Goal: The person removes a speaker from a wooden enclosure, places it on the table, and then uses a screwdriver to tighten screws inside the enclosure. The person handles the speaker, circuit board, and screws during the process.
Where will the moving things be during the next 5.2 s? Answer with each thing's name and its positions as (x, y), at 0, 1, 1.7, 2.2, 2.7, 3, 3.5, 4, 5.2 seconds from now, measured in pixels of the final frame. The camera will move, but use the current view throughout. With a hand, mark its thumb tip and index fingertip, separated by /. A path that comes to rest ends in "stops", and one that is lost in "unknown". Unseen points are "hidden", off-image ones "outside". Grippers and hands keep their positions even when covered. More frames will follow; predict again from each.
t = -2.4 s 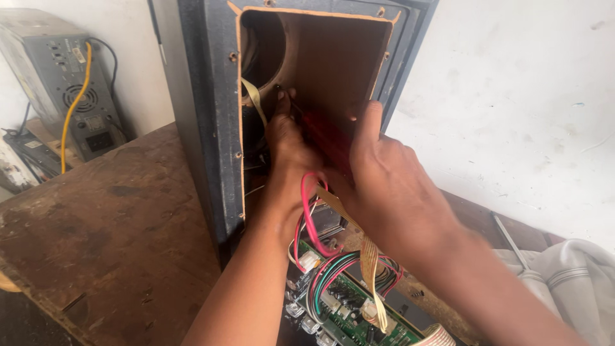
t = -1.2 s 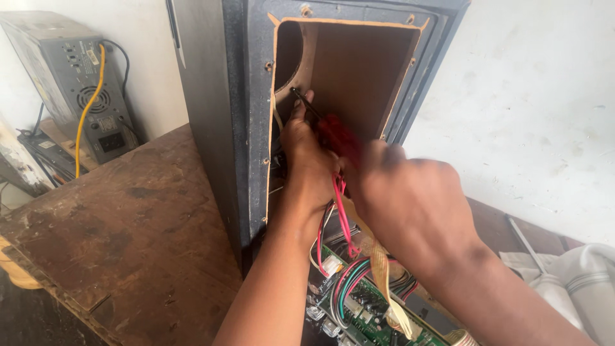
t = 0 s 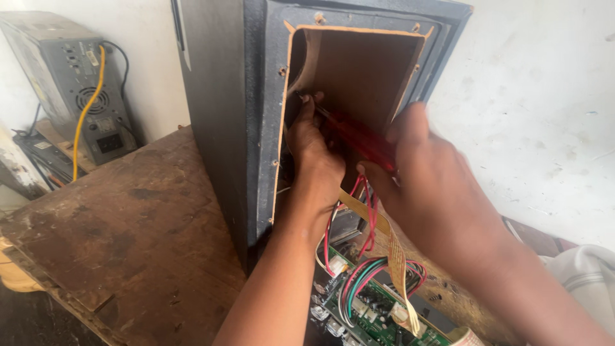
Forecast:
red-handled screwdriver: (356, 136) (350, 140) (350, 153) (348, 141) (351, 142) (347, 146) (356, 147) (353, 137) (351, 146)
left hand: (305, 96)/(319, 93) (305, 98)/(316, 96) (301, 97)/(317, 96) (300, 98)/(317, 99) (303, 93)/(314, 96) (302, 95)/(313, 99) (301, 99)/(313, 96) (295, 97)/(300, 81) (301, 107)/(305, 92)
right hand: (373, 170)/(399, 145) (406, 187)/(405, 169) (357, 180)/(387, 182) (406, 186)/(407, 179) (360, 157)/(376, 180) (358, 190)/(391, 160) (383, 194)/(406, 178) (365, 157)/(395, 169) (378, 185)/(403, 167)

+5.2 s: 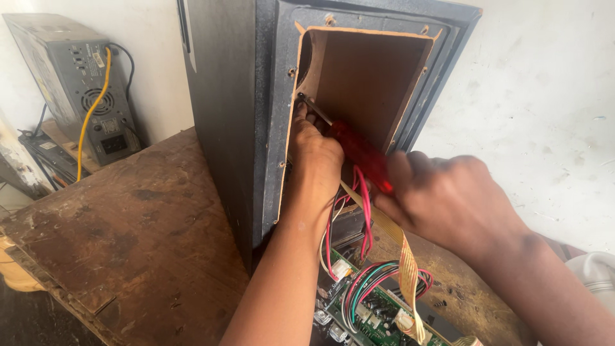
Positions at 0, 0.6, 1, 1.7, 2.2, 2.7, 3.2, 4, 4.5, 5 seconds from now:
red-handled screwdriver: (356, 150) (354, 146) (355, 142) (357, 144) (373, 133) (410, 129) (409, 123) stops
left hand: (305, 110)/(309, 95) (300, 101)/(312, 94) (300, 101)/(312, 94) (311, 110)/(310, 95) (296, 102)/(307, 96) (314, 96)/(310, 89) (314, 87)/(314, 82) (325, 85)/(319, 79) (322, 88)/(316, 80) (321, 88)/(315, 76)
right hand: (382, 189)/(408, 171) (365, 180)/(381, 175) (380, 188)/(390, 147) (382, 140)/(381, 176) (401, 150)/(401, 165) (454, 141)/(459, 156) (444, 139)/(454, 152) (436, 138)/(448, 142) (435, 138)/(446, 143) (436, 142)/(450, 138)

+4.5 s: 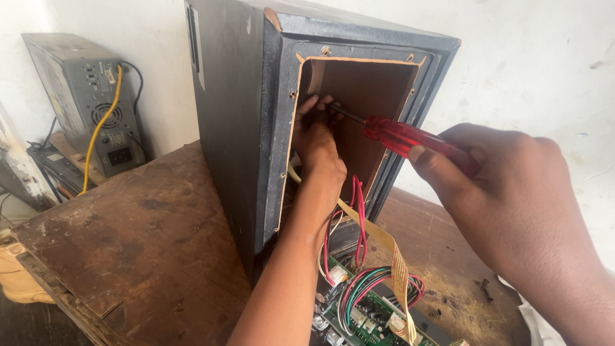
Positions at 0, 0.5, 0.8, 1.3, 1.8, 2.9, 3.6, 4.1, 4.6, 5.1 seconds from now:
red-handled screwdriver: (402, 137) (406, 138) (417, 127) (444, 111) (447, 114) (426, 115) (385, 112) (376, 113) stops
left hand: (321, 105)/(316, 97) (320, 105)/(314, 94) (326, 116)/(316, 88) (331, 104)/(335, 73) (330, 104)/(320, 66) (314, 108)/(318, 97) (333, 83)/(336, 58) (336, 89)/(334, 69) (345, 92)/(324, 57) (347, 91)/(326, 57)
right hand: (425, 153)/(436, 157) (427, 156)/(441, 153) (439, 144)/(454, 128) (470, 106)/(489, 111) (480, 107)/(499, 107) (446, 115)/(469, 111) (390, 133)/(415, 105) (379, 138)/(404, 105) stops

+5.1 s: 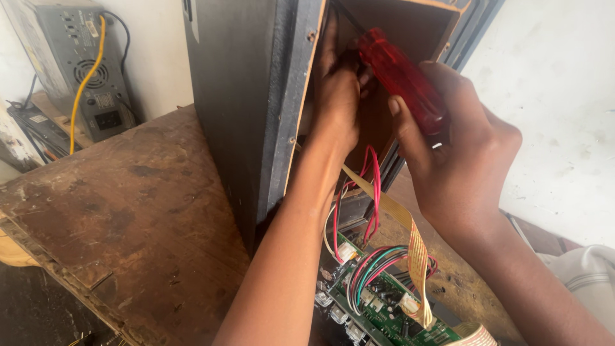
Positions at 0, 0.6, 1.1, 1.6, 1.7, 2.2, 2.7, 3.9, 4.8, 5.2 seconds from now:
red-handled screwdriver: (396, 75) (403, 63) (435, 42) (431, 40) (433, 44) (441, 39) (429, 44) (431, 34) (443, 39) (410, 35)
left hand: (357, 54)/(335, 13) (348, 36)/(353, 38) (354, 17)/(365, 35) (354, 19)/(362, 39) (353, 17)/(362, 43) (351, 11)/(363, 38) (349, 14)/(362, 35) (352, 18)/(362, 42) (360, 23)/(370, 37) (354, 21)/(366, 48)
right hand: (399, 102)/(427, 69) (401, 82)/(434, 62) (417, 59)/(478, 18) (425, 58)/(466, 16) (423, 53)/(454, 28) (420, 47)/(465, 18) (422, 60)/(476, 25) (422, 62)/(466, 9) (425, 38)/(460, 52) (418, 67)/(455, 32)

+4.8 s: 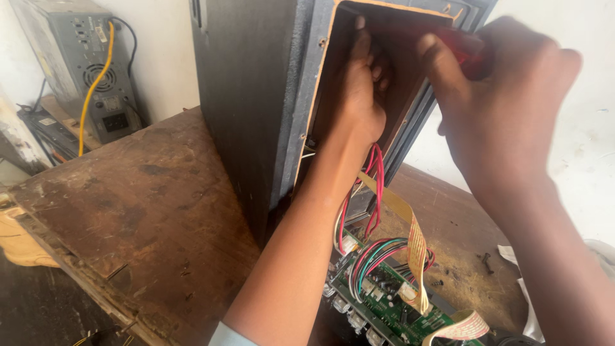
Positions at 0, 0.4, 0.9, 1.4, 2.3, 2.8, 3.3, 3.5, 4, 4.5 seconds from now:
red-handled screwdriver: (442, 46) (411, 42) (416, 54) (414, 57) (420, 49) (408, 59) (428, 45) (431, 45) (428, 44) (424, 45)
left hand: (362, 29)/(372, 43) (357, 27)/(368, 53) (358, 30)/(367, 52) (354, 28)/(366, 57) (354, 26)/(359, 63) (352, 26)/(358, 63) (361, 26)/(365, 58) (364, 23)/(370, 48) (363, 21)/(372, 46) (360, 24)/(365, 58)
right hand: (425, 46)/(458, 59) (418, 72)/(453, 40) (408, 74)/(451, 34) (412, 78)/(453, 36) (427, 67)/(456, 41) (409, 77)/(442, 43) (419, 59)/(442, 41) (429, 59)/(451, 40) (427, 61)/(443, 44) (426, 56)/(443, 37)

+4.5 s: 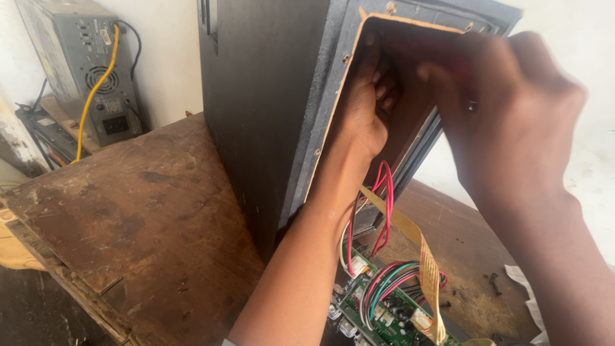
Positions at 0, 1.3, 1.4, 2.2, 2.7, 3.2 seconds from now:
red-handled screwdriver: (440, 63) (444, 59) (438, 59) (411, 73) (415, 82) (423, 82)
left hand: (371, 38)/(374, 72) (371, 43)/(372, 68) (365, 39)/(366, 63) (309, 51)/(310, 49) (289, 43)/(298, 39) (283, 44)/(298, 36)
right hand: (441, 74)/(460, 56) (451, 77)/(480, 65) (438, 80)/(467, 76) (436, 83)/(459, 62) (444, 94)/(465, 65) (453, 88)/(473, 61)

